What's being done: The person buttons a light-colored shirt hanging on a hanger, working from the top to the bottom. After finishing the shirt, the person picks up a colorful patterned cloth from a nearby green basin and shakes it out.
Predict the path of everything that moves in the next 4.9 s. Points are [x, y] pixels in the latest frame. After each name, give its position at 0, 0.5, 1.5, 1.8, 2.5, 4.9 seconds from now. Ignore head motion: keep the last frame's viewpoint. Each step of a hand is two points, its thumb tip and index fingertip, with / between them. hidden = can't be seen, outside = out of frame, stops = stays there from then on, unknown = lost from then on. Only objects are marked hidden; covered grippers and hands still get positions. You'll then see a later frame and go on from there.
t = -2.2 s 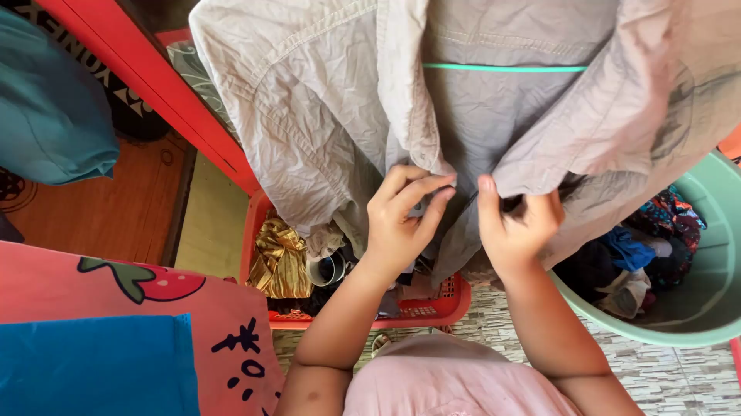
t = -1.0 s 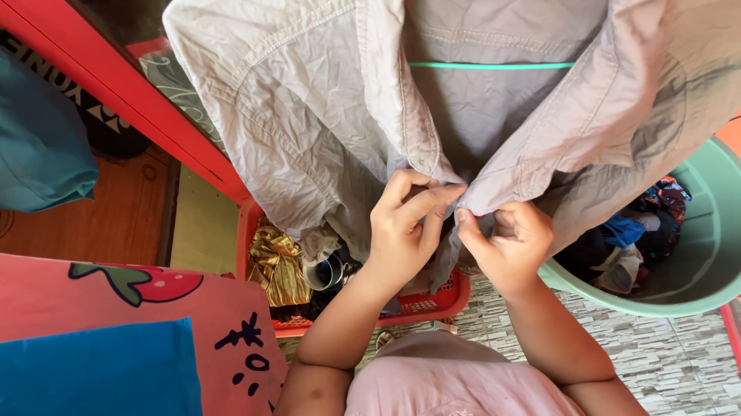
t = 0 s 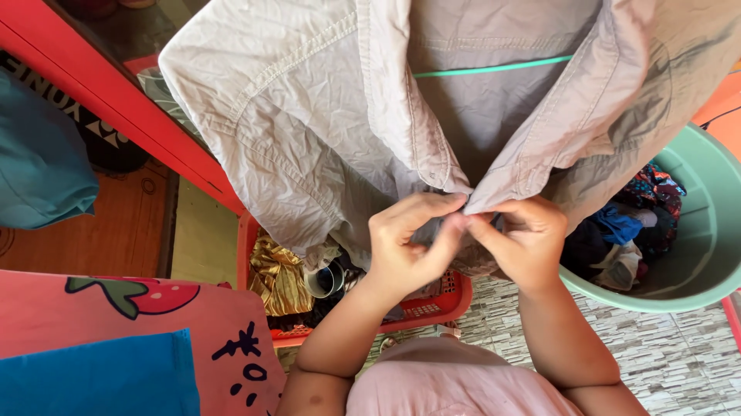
light beige button-up shirt: [457, 133] [458, 129] [446, 134] [440, 134] [445, 138] [433, 147]
left hand: [465, 216]/[466, 203] [456, 204]/[455, 206] [459, 206]/[453, 205] [454, 204]/[453, 205] [461, 203]/[416, 184] [246, 127]/[178, 92]
right hand: [465, 216]/[476, 208] [457, 210]/[462, 207] [476, 203]/[479, 201] [471, 204]/[476, 202] [479, 206]/[482, 201] unknown

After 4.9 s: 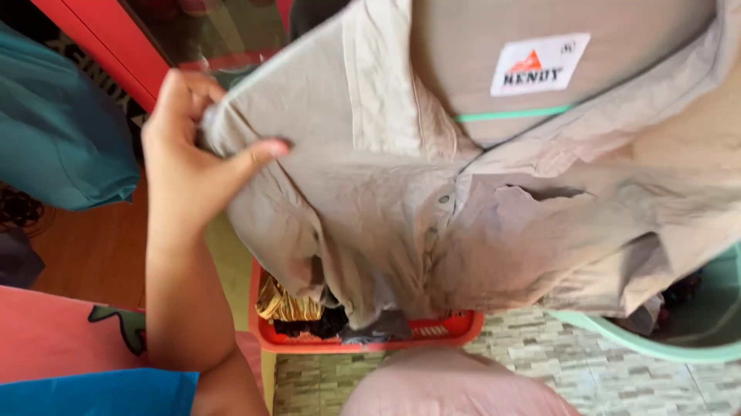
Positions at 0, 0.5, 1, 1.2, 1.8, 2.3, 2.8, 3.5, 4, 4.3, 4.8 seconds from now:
light beige button-up shirt: [463, 179] [463, 172] [461, 171] [455, 165] [464, 165] [463, 167] [459, 172] [467, 177] [468, 178] [461, 177] [458, 174]
left hand: [283, 151]/[220, 112] [244, 184]/[240, 184] [403, 250]/[411, 242] [429, 210]/[431, 196] [452, 196]/[443, 192] [445, 191]/[439, 190] [428, 195]/[428, 201] [465, 237]/[466, 239] [465, 246]/[468, 243] [465, 249]/[463, 243] [473, 254]/[466, 242]

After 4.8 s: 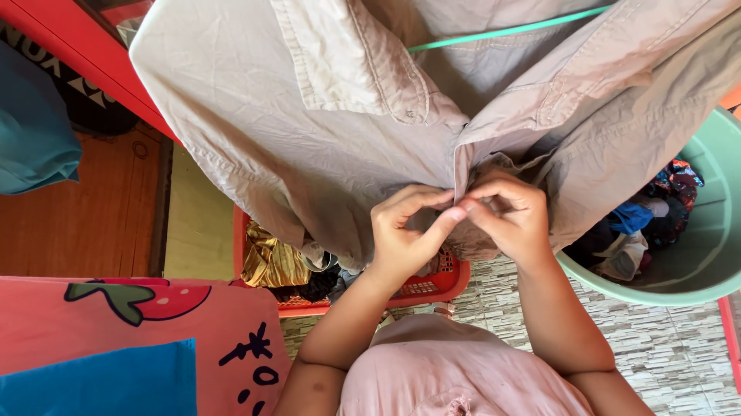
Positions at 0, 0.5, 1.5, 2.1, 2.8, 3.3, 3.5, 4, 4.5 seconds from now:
light beige button-up shirt: [446, 121] [442, 120] [431, 118] [430, 124] [427, 129] [434, 132] [432, 126] [446, 124] [443, 119]
left hand: [461, 205]/[454, 193] [446, 194]/[444, 193] [431, 187]/[424, 183] [447, 204]/[417, 172] [435, 201]/[398, 194] [453, 216]/[429, 201] [438, 207]/[424, 189] [449, 194]/[430, 182] [438, 220]/[428, 215]
right hand: [463, 202]/[464, 200] [459, 192]/[460, 186] [467, 182]/[459, 186] [450, 194]/[445, 191] [452, 197]/[448, 200] [474, 204]/[475, 182] [439, 216]/[456, 189] [452, 200]/[480, 193] [461, 216]/[468, 212]

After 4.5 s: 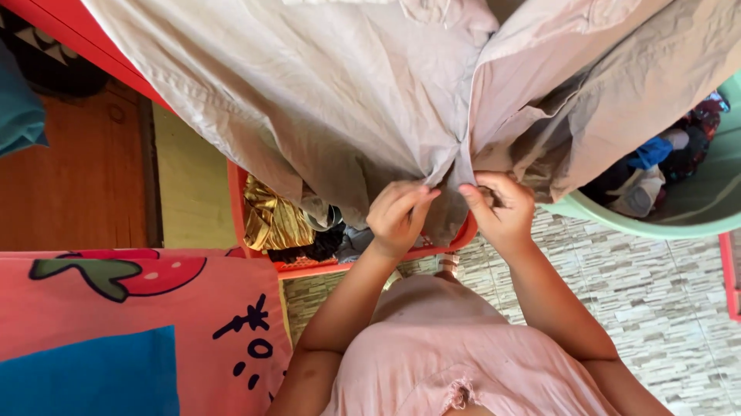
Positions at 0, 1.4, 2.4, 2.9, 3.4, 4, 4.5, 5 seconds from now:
light beige button-up shirt: [440, 81] [444, 97] [440, 96] [438, 97] [434, 93] [436, 98] [429, 102] [425, 116]
left hand: [438, 193]/[427, 189] [449, 196]/[448, 194] [455, 198]/[451, 195] [448, 197]/[443, 191] [432, 187]/[422, 182] [446, 201]/[420, 191] [451, 219]/[439, 202] [437, 229]/[430, 224]
right hand: [461, 188]/[469, 183] [455, 203]/[458, 201] [453, 199]/[462, 196] [456, 195]/[460, 193] [447, 190]/[445, 190] [453, 195]/[456, 187] [450, 215]/[457, 209] [453, 224]/[463, 220]

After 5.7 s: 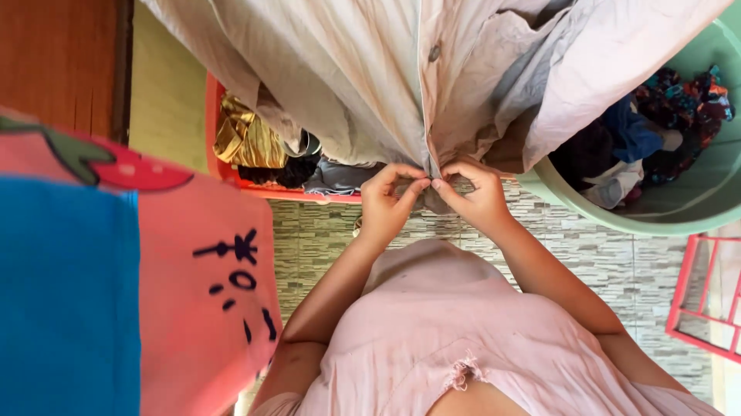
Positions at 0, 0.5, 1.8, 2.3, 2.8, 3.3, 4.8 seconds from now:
light beige button-up shirt: [434, 69] [437, 78] [444, 77] [431, 74] [441, 74] [436, 83] [436, 105]
left hand: [426, 180]/[422, 174] [430, 187]/[431, 183] [433, 180]/[427, 179] [418, 177]/[402, 173] [423, 184]/[414, 170] [420, 185]/[414, 178] [432, 199]/[433, 191]
right hand: [436, 179]/[442, 181] [449, 181]/[442, 185] [449, 178]/[446, 179] [435, 174]/[433, 173] [418, 199]/[435, 166] [430, 194]/[433, 189] [441, 201]/[443, 197]

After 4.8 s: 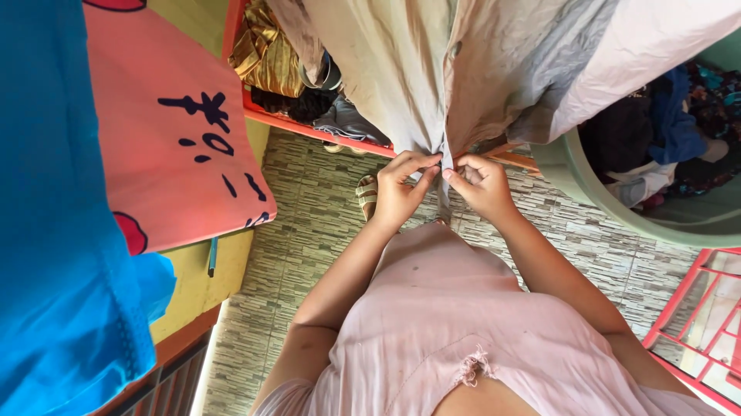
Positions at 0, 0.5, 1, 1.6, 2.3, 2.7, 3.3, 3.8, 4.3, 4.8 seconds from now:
light beige button-up shirt: [463, 64] [464, 63] [458, 60] [457, 62] [457, 61] [454, 58] [461, 67] [457, 71] [452, 77] [454, 85]
left hand: [437, 166]/[440, 157] [437, 164]/[441, 152] [433, 159]/[433, 154] [438, 162]/[433, 156] [445, 151]/[418, 145] [438, 149]/[418, 141] [454, 178]/[437, 153] [436, 189]/[432, 182] [428, 187]/[431, 175] [430, 188]/[429, 175]
right hand: [446, 173]/[448, 169] [450, 169]/[448, 164] [438, 164]/[445, 159] [445, 159]/[446, 155] [458, 153]/[454, 151] [448, 153]/[450, 143] [460, 148]/[457, 147] [459, 173]/[466, 167] [451, 183]/[458, 177] [437, 191]/[444, 190]

